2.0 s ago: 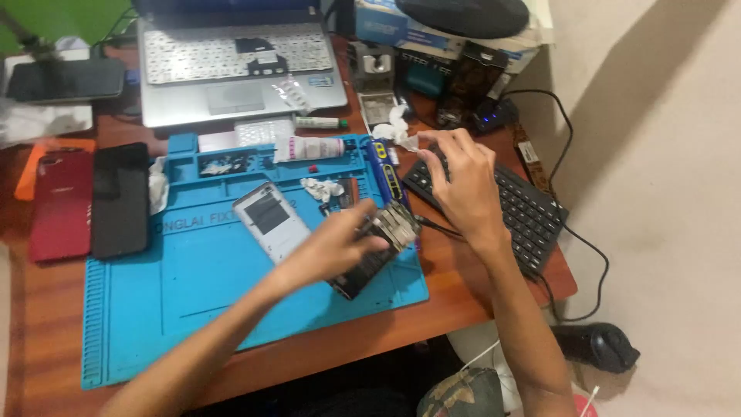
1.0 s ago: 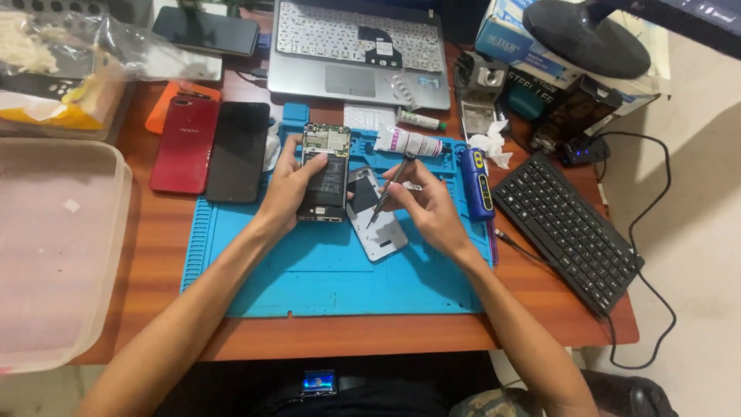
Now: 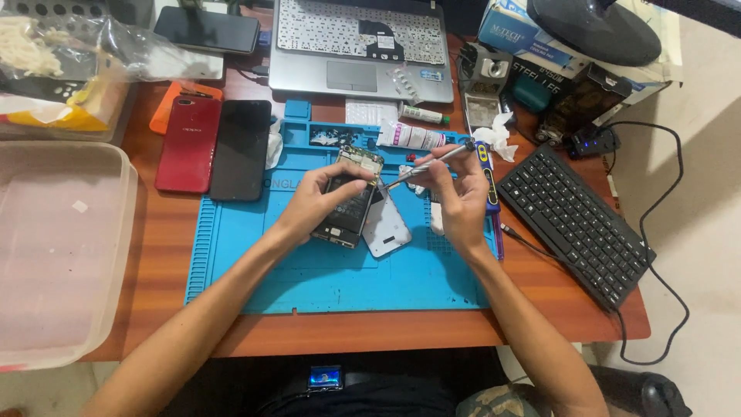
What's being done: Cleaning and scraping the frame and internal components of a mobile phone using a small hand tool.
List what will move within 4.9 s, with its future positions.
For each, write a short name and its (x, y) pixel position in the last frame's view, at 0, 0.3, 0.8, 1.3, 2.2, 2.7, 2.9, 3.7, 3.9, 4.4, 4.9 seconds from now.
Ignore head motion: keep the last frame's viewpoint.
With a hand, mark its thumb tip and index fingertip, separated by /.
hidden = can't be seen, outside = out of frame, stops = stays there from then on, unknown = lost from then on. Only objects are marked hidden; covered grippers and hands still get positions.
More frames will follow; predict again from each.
opened phone with exposed battery and board: (348, 197) (352, 201) (354, 204) (355, 205) (367, 220) (363, 217) (361, 218) (364, 218) stops
slim metal precision screwdriver: (428, 164) (423, 167) (424, 170) (422, 171) (420, 189) (416, 188) (412, 190) (419, 199) (417, 201) (414, 198) (420, 186)
left hand: (370, 188)/(377, 179) (376, 198)/(378, 188) (373, 195)/(372, 189) (375, 198)/(375, 193) (379, 218)/(376, 175) (373, 209)/(372, 168) (373, 210)/(376, 169) (372, 210)/(369, 170) (375, 210)/(374, 171) (379, 214)/(375, 174) (381, 210)/(378, 177)
right hand: (433, 162)/(432, 151) (430, 163)/(429, 154) (428, 166)/(427, 156) (425, 169)/(423, 158) (412, 196)/(448, 179) (412, 192)/(442, 173) (410, 193)/(436, 173) (406, 201)/(435, 194) (406, 197)/(432, 194) (399, 200)/(428, 190) (420, 190)/(447, 168)

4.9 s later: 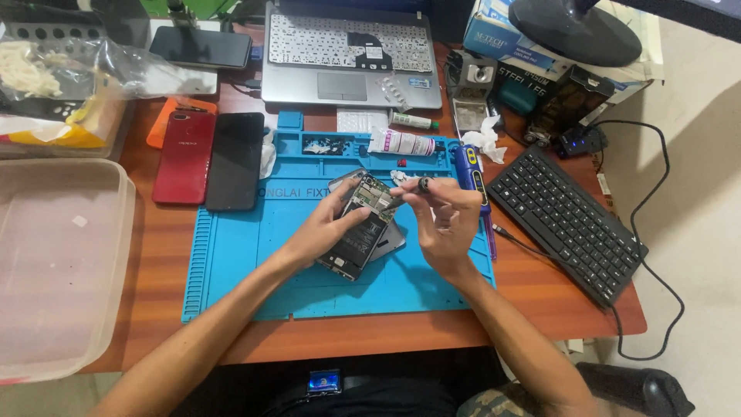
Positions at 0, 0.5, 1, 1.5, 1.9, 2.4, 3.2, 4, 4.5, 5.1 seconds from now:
opened phone with exposed battery and board: (360, 228) (363, 239) (361, 239) (365, 243) (365, 243) (364, 240) (365, 238) (344, 201) (344, 181) (349, 181)
slim metal precision screwdriver: (408, 191) (405, 205) (403, 209) (399, 199) (392, 217) (389, 213) (396, 198) (424, 186) (389, 219) (409, 212)
left hand: (373, 216)/(369, 184) (376, 216)/(379, 192) (377, 220)/(382, 197) (371, 220)/(375, 197) (369, 221)/(374, 198) (372, 218)/(376, 193) (377, 213)/(376, 167) (345, 201)/(342, 171) (348, 204)/(314, 146) (348, 207)/(321, 146)
right hand: (408, 195)/(431, 173) (403, 204)/(427, 196) (392, 209)/(417, 205) (400, 201)/(409, 198) (387, 218)/(406, 219) (391, 210)/(403, 212) (398, 201)/(415, 188) (445, 181)/(479, 168) (397, 221)/(417, 215) (419, 213)/(447, 212)

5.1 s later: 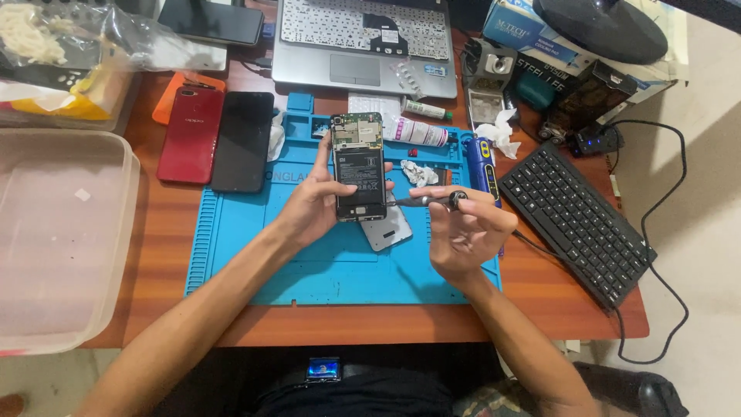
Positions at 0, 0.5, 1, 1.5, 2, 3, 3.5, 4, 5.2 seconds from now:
opened phone with exposed battery and board: (359, 167) (358, 168) (358, 168) (355, 167) (352, 165) (376, 222) (376, 224) (378, 231) (379, 231)
slim metal precision screwdriver: (423, 202) (418, 202) (404, 203) (406, 205) (407, 195) (418, 196) (416, 196) stops
left hand: (357, 193)/(332, 128) (355, 192)/(334, 127) (352, 181)/(330, 132) (326, 146)/(342, 130) (326, 150)/(336, 128) (387, 219)/(399, 185) (386, 220)/(399, 184) (389, 224)/(404, 189) (393, 228)/(406, 197)
right hand: (433, 203)/(462, 204) (421, 202)/(448, 201) (405, 203)/(422, 204) (398, 204)/(429, 205) (403, 196)/(431, 191) (412, 194)/(449, 195) (410, 197)/(439, 189) (405, 200)/(429, 196) (402, 203)/(427, 203)

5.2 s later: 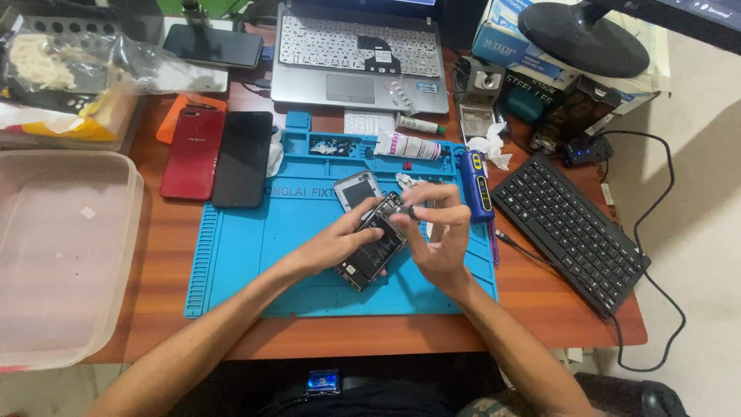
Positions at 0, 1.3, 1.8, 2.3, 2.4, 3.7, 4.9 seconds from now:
opened phone with exposed battery and board: (374, 241) (367, 198) (367, 200) (367, 199) (366, 198) (364, 191) (316, 158)
slim metal precision screwdriver: (404, 210) (387, 222) (380, 225) (377, 225) (383, 235) (376, 223) (414, 179)
left hand: (388, 238)/(400, 208) (323, 159)/(355, 160) (322, 156)/(351, 161) (324, 157)/(352, 160) (322, 157)/(353, 159) (318, 153)/(345, 156) (308, 144)/(294, 127)
right hand: (395, 214)/(418, 214) (393, 220)/(428, 213) (386, 226)/(403, 221) (382, 225)/(396, 222) (379, 234)/(400, 229) (361, 236)/(385, 219) (411, 179)/(413, 165)

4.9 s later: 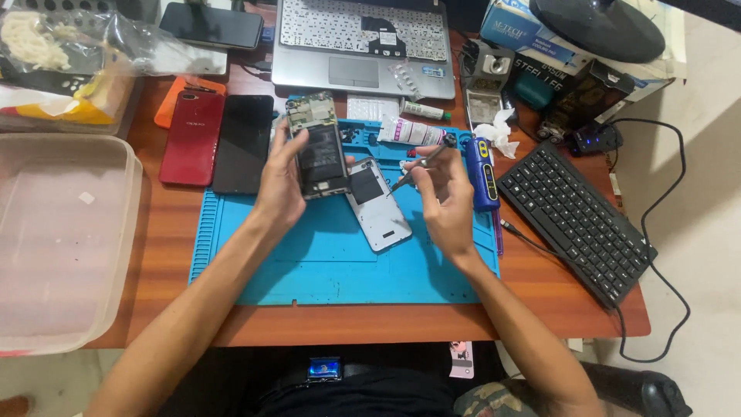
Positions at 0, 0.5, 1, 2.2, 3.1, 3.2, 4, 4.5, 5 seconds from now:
opened phone with exposed battery and board: (317, 145) (322, 154) (334, 165) (365, 193) (368, 197) (368, 196) (376, 218) (379, 224) (377, 224)
slim metal precision screwdriver: (418, 167) (386, 190) (415, 173) (430, 169) (432, 184) (436, 182) (416, 184) (411, 195) (411, 196)
left hand: (309, 130)/(295, 112) (319, 146)/(297, 100) (352, 162)/(365, 149) (380, 206)/(381, 197) (385, 214)/(383, 206) (385, 215)/(383, 206) (398, 233)/(399, 231) stops
right hand: (415, 167)/(417, 153) (380, 200)/(377, 182) (410, 172)/(414, 155) (426, 168)/(434, 151) (417, 184)/(426, 174) (420, 183)/(429, 173) (409, 190)/(440, 172) (393, 202)/(432, 190) (400, 202)/(436, 192)

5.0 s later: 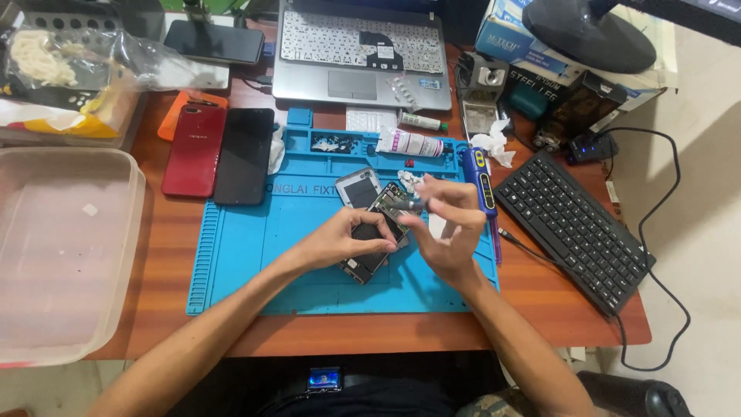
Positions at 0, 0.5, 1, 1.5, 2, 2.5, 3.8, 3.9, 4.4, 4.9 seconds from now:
opened phone with exposed battery and board: (376, 233) (376, 231) (377, 231) (377, 230) (368, 217) (361, 205) (364, 209) (365, 215) (373, 235) (373, 234)
slim metal precision screwdriver: (409, 205) (414, 203) (413, 202) (413, 199) (410, 189) (425, 182) (427, 186) (425, 188) (411, 205) (408, 206)
left hand: (398, 246)/(396, 245) (399, 243)/(398, 242) (400, 245)/(398, 244) (400, 244)/(399, 242) (387, 221)/(385, 216) (379, 202)/(378, 200) (380, 210)/(374, 168) (383, 212)/(370, 148) (388, 230)/(391, 191) (387, 232)/(394, 196)
right hand: (398, 211)/(433, 201) (409, 203)/(428, 199) (407, 200)/(427, 198) (404, 203)/(432, 194) (416, 191)/(443, 178) (444, 179)/(476, 165) (439, 180)/(477, 174) (439, 186)/(471, 179) (409, 207)/(429, 201) (404, 208)/(424, 202)

